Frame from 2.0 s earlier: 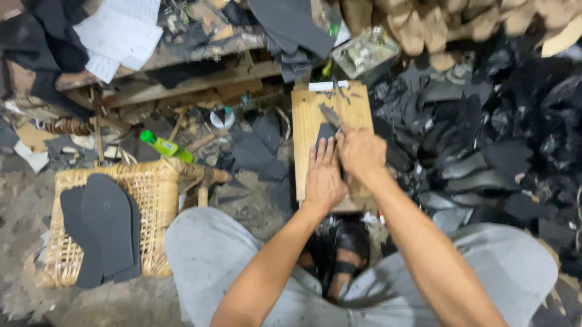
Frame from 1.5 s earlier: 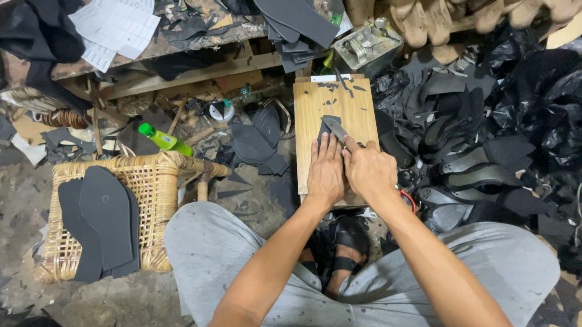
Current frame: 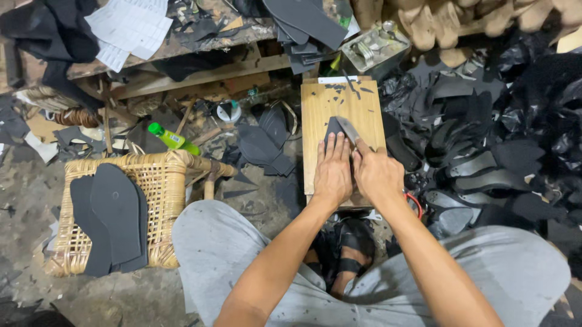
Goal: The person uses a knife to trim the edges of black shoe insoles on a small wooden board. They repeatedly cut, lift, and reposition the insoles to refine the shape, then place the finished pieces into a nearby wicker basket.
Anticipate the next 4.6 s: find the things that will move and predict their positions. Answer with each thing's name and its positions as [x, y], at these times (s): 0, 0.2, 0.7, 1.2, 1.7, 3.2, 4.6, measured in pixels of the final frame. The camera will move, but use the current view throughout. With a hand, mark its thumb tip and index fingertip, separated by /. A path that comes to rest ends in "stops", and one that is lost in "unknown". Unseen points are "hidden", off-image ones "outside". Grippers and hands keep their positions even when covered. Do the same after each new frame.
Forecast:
knife with dark handle: [354, 136] [355, 128] [355, 128] [359, 128] [372, 137] [384, 140] [357, 137]
black shoe insole: [334, 147] [336, 147] [335, 147] [337, 152] [339, 161] [330, 152] [322, 159]
left hand: [350, 166]/[344, 140] [354, 169]/[346, 139] [350, 167]/[346, 140] [355, 172]/[345, 141] [346, 151]/[318, 119] [347, 157]/[342, 138] [344, 158]/[343, 135]
right hand: [354, 154]/[357, 140] [358, 146]/[360, 132] [356, 143]/[359, 130] [365, 144]/[368, 131] [365, 150]/[377, 137] [387, 158]/[391, 136] [363, 150]/[360, 137]

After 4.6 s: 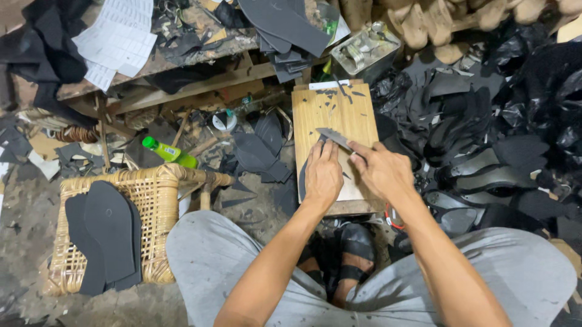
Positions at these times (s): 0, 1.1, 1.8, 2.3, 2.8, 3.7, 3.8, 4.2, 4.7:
knife with dark handle: [346, 144] [347, 138] [349, 146] [346, 148] [369, 144] [474, 135] [458, 132] [393, 143] [407, 138]
black shoe insole: [314, 167] [314, 166] [311, 165] [311, 166] [325, 176] [345, 208] [352, 191] [339, 161] [344, 150]
left hand: [336, 165]/[333, 142] [335, 162]/[333, 141] [336, 163]/[332, 141] [337, 162]/[331, 144] [332, 167]/[311, 140] [364, 182]/[366, 175] [348, 159]/[354, 160] [310, 138]/[321, 133] [332, 153]/[333, 144]
right hand: [352, 157]/[350, 143] [352, 151]/[352, 139] [356, 160]/[354, 145] [348, 164]/[351, 150] [363, 155]/[370, 141] [419, 150]/[435, 134] [419, 153]/[424, 141] [365, 183]/[375, 160] [372, 175]/[387, 153]

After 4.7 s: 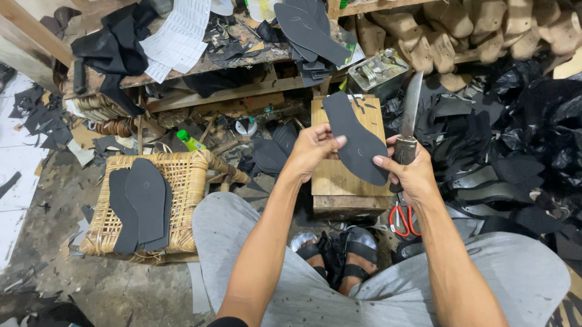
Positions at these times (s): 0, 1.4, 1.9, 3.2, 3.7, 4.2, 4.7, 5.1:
knife with dark handle: [407, 129] [407, 136] [407, 134] [393, 139] [530, 156] [540, 163] [491, 159] [408, 157]
black shoe insole: [355, 141] [246, 140] [216, 45] [215, 53] stops
black shoe insole: [146, 199] [146, 199] [146, 199] [211, 165] [434, 147] [449, 144] [428, 140] [364, 149]
left hand: [344, 139]/[346, 134] [232, 133]/[226, 119] [196, 31]/[190, 24] [215, 181]/[179, 158] [370, 162]/[363, 137] [331, 96]/[319, 93] [365, 119]/[363, 116] [360, 154]/[350, 133]
right hand: [378, 159]/[390, 142] [390, 152]/[392, 146] [390, 150]/[392, 144] [379, 155]/[380, 151] [474, 150]/[492, 148] [495, 153]/[508, 154] [449, 158]/[463, 154] [399, 176]/[404, 162]

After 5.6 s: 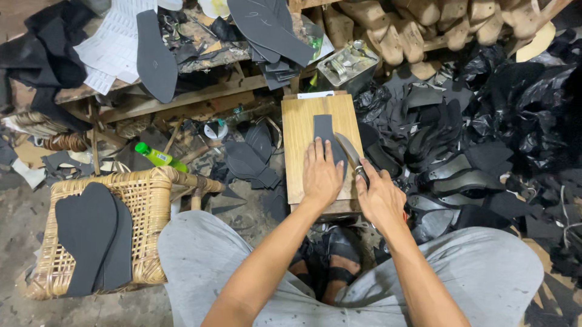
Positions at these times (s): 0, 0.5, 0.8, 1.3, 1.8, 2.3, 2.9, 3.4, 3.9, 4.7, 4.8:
knife with dark handle: [355, 161] [352, 159] [352, 157] [349, 152] [346, 148] [344, 146] [342, 143] [341, 140] [340, 137] stops
left hand: [343, 164]/[325, 141] [347, 166]/[325, 141] [346, 167]/[325, 142] [341, 171]/[327, 141] [338, 176]/[328, 142] [336, 175]/[330, 142] [333, 171]/[330, 142] [330, 170]/[331, 142] [331, 162]/[331, 142] [334, 155]/[331, 142] [335, 154]/[331, 143]
right hand: [359, 177]/[364, 159] [358, 175]/[358, 160] [358, 174]/[358, 160] [352, 170]/[353, 155] [345, 167]/[349, 152] [343, 164]/[347, 151] [339, 161]/[345, 146] [338, 159]/[344, 145] [337, 155]/[342, 142] [336, 151]/[341, 137] [336, 151]/[341, 137]

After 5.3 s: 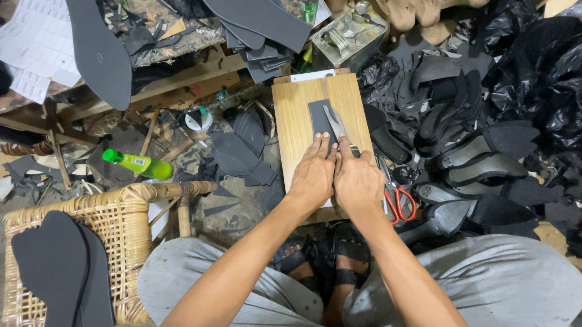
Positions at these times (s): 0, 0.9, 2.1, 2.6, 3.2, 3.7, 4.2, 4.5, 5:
knife with dark handle: [339, 133] [338, 126] [358, 123] [430, 106] [479, 104] [404, 158] [349, 176] [343, 167] [339, 160]
black shoe insole: [326, 139] [326, 139] [332, 145] [342, 176] [377, 243] [329, 176] [325, 164] [324, 160] [323, 156]
left hand: [337, 160]/[332, 144] [330, 166]/[333, 143] [334, 155]/[321, 130] [332, 159]/[338, 141] [367, 216]/[376, 179] [317, 164]/[290, 133] [331, 166]/[309, 140] stops
right hand: [339, 156]/[343, 137] [337, 147]/[342, 126] [346, 152]/[373, 120] [394, 149]/[417, 107] [388, 190]/[445, 107] [387, 158]/[404, 135] [354, 202]/[357, 179] [344, 188]/[347, 169] [339, 184]/[344, 164]

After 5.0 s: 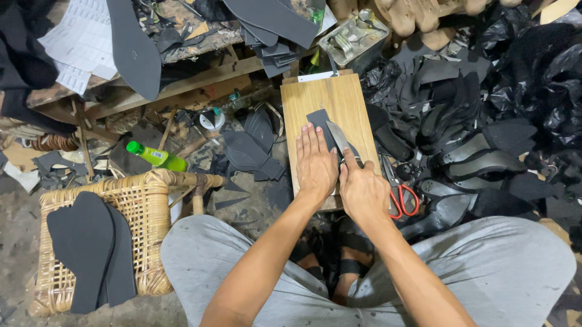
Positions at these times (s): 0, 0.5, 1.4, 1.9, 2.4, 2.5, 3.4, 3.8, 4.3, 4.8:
knife with dark handle: [343, 145] [341, 141] [338, 139] [336, 137] [329, 121] [333, 116] [336, 133] [335, 132] [337, 117] [337, 127]
right hand: [342, 167]/[347, 149] [339, 165]/[344, 146] [336, 161]/[342, 143] [333, 158]/[340, 141] [326, 138]/[331, 123] [334, 134]/[338, 119] [333, 154]/[340, 137] [332, 153]/[339, 135] [340, 134]/[343, 121] [334, 144]/[341, 128]

